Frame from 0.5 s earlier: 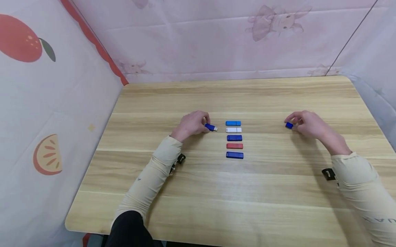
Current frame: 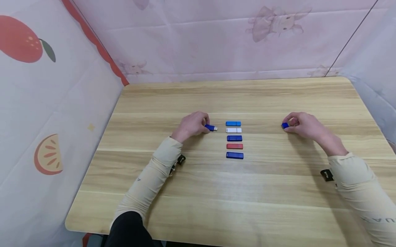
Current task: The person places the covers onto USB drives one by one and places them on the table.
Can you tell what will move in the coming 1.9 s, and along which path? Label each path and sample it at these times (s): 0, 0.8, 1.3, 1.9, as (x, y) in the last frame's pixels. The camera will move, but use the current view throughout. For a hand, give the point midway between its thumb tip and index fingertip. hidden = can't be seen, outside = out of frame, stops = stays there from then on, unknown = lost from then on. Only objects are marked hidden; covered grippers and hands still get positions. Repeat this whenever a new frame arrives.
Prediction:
dark blue USB drive: (211, 128) (212, 124) (217, 124) (221, 126)
dark blue USB cap: (285, 126) (278, 124) (269, 123) (257, 126)
left hand: (206, 129) (207, 126) (212, 127) (216, 126)
right hand: (281, 126) (273, 124) (264, 125) (254, 128)

